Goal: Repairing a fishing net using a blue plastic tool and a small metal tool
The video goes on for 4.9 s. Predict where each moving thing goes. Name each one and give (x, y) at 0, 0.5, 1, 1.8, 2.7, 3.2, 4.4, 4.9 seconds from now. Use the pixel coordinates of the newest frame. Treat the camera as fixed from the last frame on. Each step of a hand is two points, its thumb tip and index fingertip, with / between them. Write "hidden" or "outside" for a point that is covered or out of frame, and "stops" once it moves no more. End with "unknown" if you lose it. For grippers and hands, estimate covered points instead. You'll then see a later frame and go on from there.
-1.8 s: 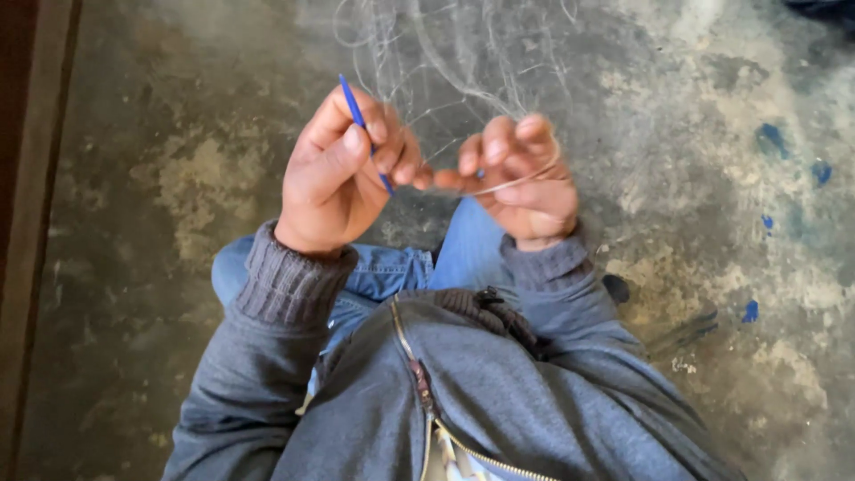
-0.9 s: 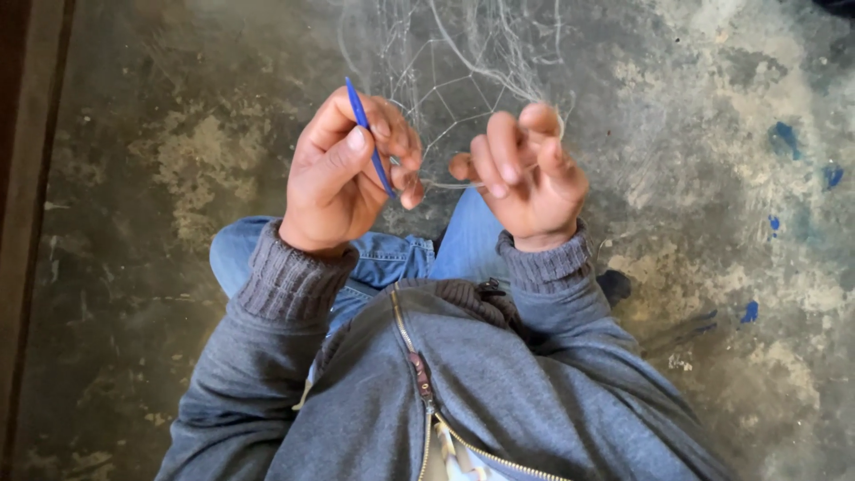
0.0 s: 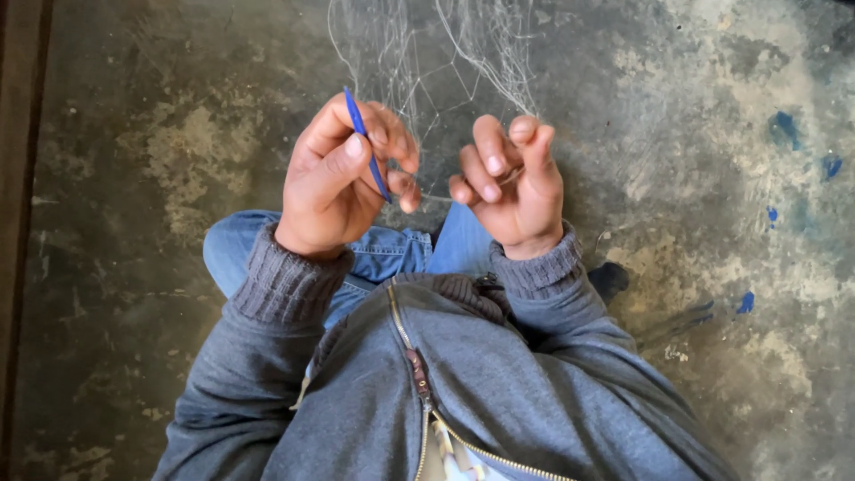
blue plastic netting needle: (366, 143) (371, 140) (379, 141) (496, 354) (523, 376) (477, 362) (493, 358) (466, 240)
translucent white fishing net: (438, 73) (444, 81) (452, 88) (461, 89) (437, 95) (453, 97) (454, 105) (460, 101)
left hand: (365, 143)/(377, 143) (370, 137)/(382, 136) (380, 139)/(392, 140) (486, 343)/(493, 338) (529, 395)/(546, 384) (480, 377)/(503, 367) (500, 373)/(517, 368) (435, 257)/(452, 240)
right hand: (544, 135)/(519, 135) (544, 141)/(517, 146) (554, 151)/(536, 156) (527, 188)/(550, 159) (522, 190)/(508, 177) (544, 183)/(543, 156) (478, 189)/(510, 149) (480, 192)/(512, 140)

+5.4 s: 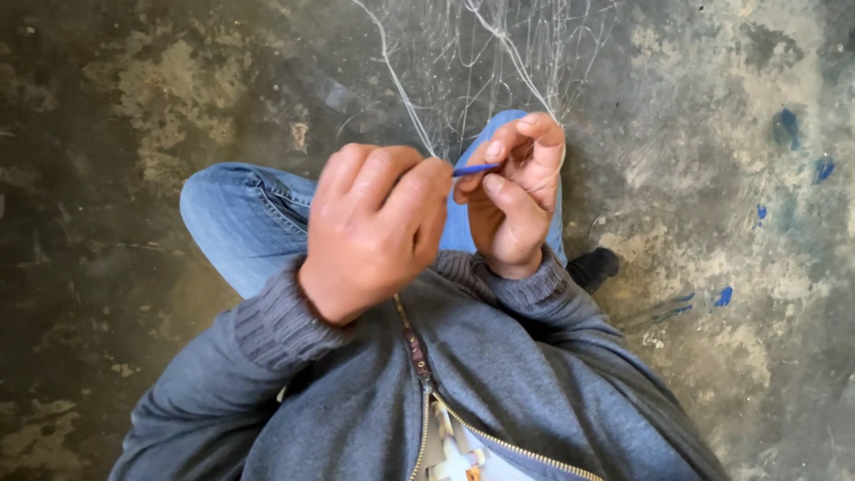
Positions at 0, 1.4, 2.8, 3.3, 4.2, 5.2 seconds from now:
blue plastic netting needle: (461, 171) (520, 419) (436, 155) (417, 120) (467, 247) (400, 308)
translucent white fishing net: (478, 67) (454, 60) (460, 69) (466, 67) (460, 75) (456, 89)
left hand: (441, 175)/(447, 168) (527, 416)/(550, 392) (425, 146)/(438, 134) (403, 120)/(415, 107) (474, 250)/(492, 242) (384, 315)/(411, 301)
right hand: (488, 177)/(522, 130) (458, 140)/(475, 116) (489, 142)/(489, 128) (500, 134)/(500, 119) (487, 155)/(492, 138) (458, 188)/(488, 147)

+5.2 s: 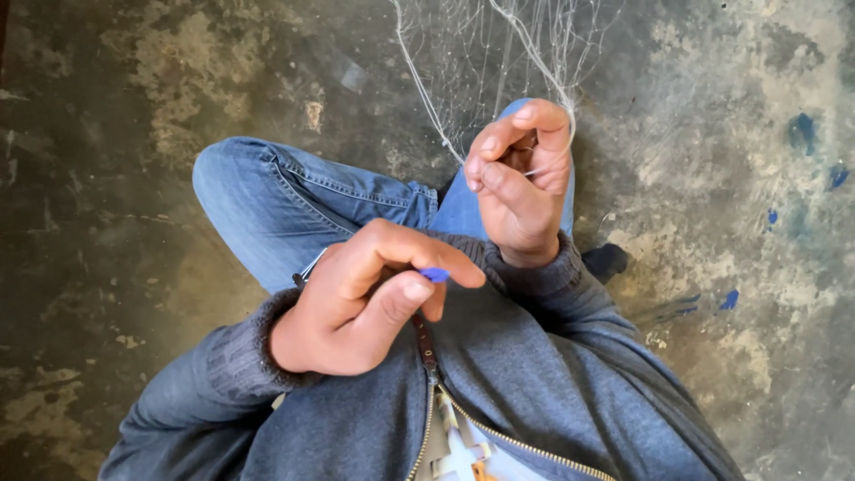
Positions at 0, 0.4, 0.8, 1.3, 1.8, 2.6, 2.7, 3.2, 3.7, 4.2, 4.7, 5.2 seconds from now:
blue plastic netting needle: (432, 277) (421, 285) (488, 307) (436, 156) (501, 171) (410, 363) (417, 379) (464, 193) (472, 170) (494, 189) (443, 341) hidden
translucent white fishing net: (492, 64) (492, 64) (484, 70) (488, 69) (479, 60) (479, 74) (475, 73) (479, 72) (491, 63) (477, 61) (488, 67) (486, 67)
left hand: (417, 281)/(441, 272) (413, 290)/(427, 288) (480, 309)/(496, 301) (408, 154)/(423, 141) (480, 172)/(497, 148) (340, 459)/(394, 452) (358, 476)/(420, 466) (419, 206)/(444, 202) (434, 167)/(465, 158) (487, 195)/(508, 161) (454, 393)/(457, 397) (289, 467)/(317, 451)
right hand: (486, 167)/(520, 125) (481, 168)/(519, 129) (471, 174)/(505, 135) (504, 152)/(512, 130) (493, 162)/(500, 135) (445, 182)/(490, 114) (474, 186)/(506, 111) (526, 187)/(547, 118) (522, 186)/(552, 127) (510, 188)/(530, 128) (488, 167)/(520, 108) (470, 155)/(512, 101)

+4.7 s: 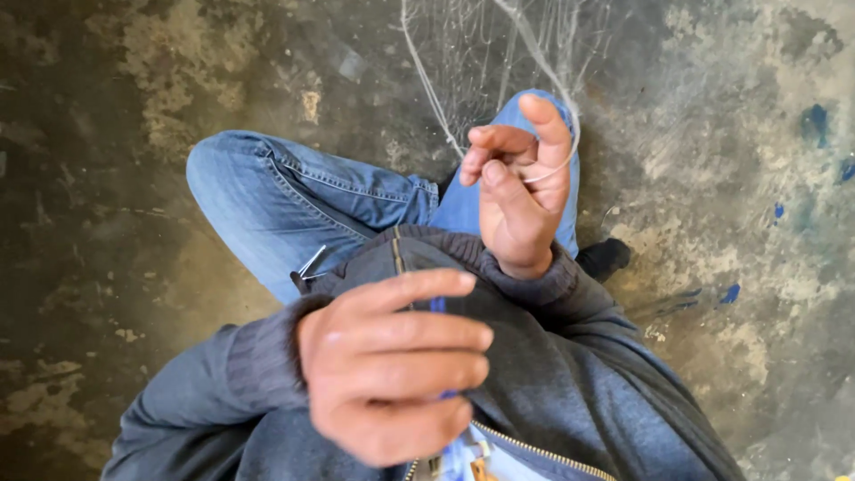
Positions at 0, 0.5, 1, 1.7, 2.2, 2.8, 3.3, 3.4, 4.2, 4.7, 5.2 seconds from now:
blue plastic netting needle: (444, 361) hidden hidden (464, 123) (464, 118) (459, 118) (478, 124) (501, 154) (513, 256) (472, 163) (510, 366)
translucent white fishing net: (494, 60) (492, 59) (498, 53) (518, 49) (515, 39) (511, 42) (505, 43) (504, 37) (497, 103) (513, 119) (513, 116)
left hand: (454, 417)/(457, 421) outside outside (441, 122)/(456, 111) (443, 108)/(452, 104) (441, 105)/(440, 110) (456, 116)/(460, 118) (487, 153)/(495, 130) (483, 300)/(490, 282) (455, 199)/(469, 187) (508, 345)/(515, 356)
right hand: (492, 166)/(528, 105) (474, 154)/(519, 97) (474, 148)/(531, 101) (519, 143)/(547, 106) (513, 146)/(545, 104) (513, 148)/(546, 103) (511, 155)/(538, 103) (519, 164)/(539, 110) (543, 192)/(569, 104) (527, 205)/(560, 121) (518, 190)/(569, 118)

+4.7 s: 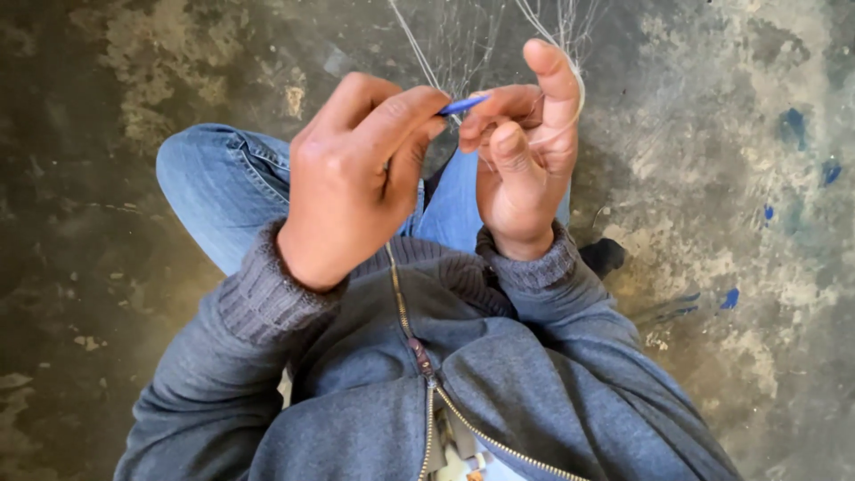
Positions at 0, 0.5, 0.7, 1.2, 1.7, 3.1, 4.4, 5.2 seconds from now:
blue plastic netting needle: (449, 108) (501, 343) (492, 372) (494, 414) (519, 347) stops
translucent white fishing net: (488, 43) (490, 54) (491, 57) (512, 46) (496, 11) (532, 38) (524, 3) outside
small metal nail clipper: (291, 265) (291, 265) (291, 265) (291, 265) (291, 265) (496, 103) (415, 125) hidden
left hand: (427, 114)/(441, 97) (494, 295)/(502, 302) (484, 356)/(496, 350) (507, 441)/(521, 409) (336, 273)/(317, 235) (502, 114)/(498, 72) (426, 144)/(393, 68) (297, 302)/(330, 272)
right hand: (507, 135)/(538, 51) (499, 136)/(547, 55) (496, 130)/(553, 48) (497, 113)/(566, 51) (505, 114)/(544, 51) (526, 104)/(579, 51) (626, 101)/(616, 24) (620, 96)/(598, 18)

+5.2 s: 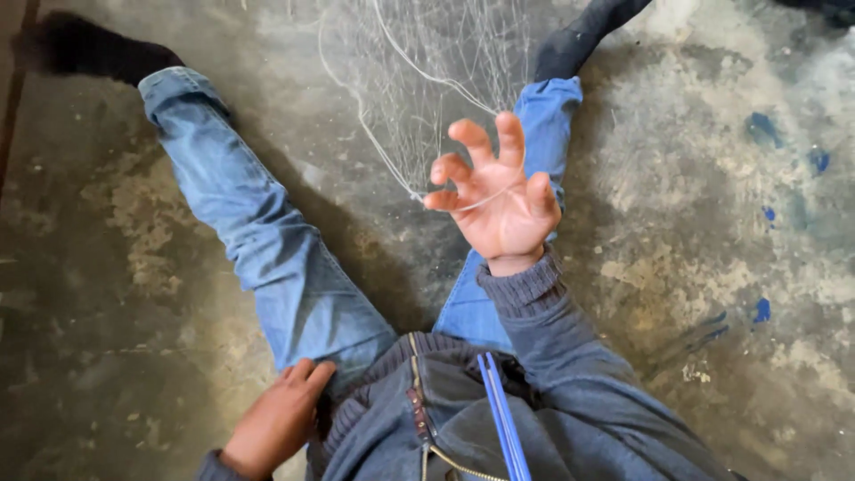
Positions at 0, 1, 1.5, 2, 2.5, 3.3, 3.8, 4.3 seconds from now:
blue plastic netting needle: (504, 420) (340, 216) (272, 131) (283, 155) (273, 164) (252, 188) (257, 200) (252, 197)
translucent white fishing net: (434, 83) (384, 62) (369, 19) (357, 35) (363, 14) (347, 14) (335, 21) (337, 51)
left hand: (305, 409)/(332, 371) (415, 339)/(461, 330) (283, 132)/(303, 125) (297, 154)/(314, 145) (287, 164)/(306, 154) (256, 180)/(278, 173) (264, 193)/(287, 190) (255, 188)/(276, 182)
right hand: (543, 175)/(503, 117) (505, 167)/(465, 130) (478, 140)/(464, 139) (486, 122)/(478, 111) (475, 138)/(466, 132) (482, 132)/(448, 118) (459, 100)/(450, 88) (456, 114)/(431, 111)

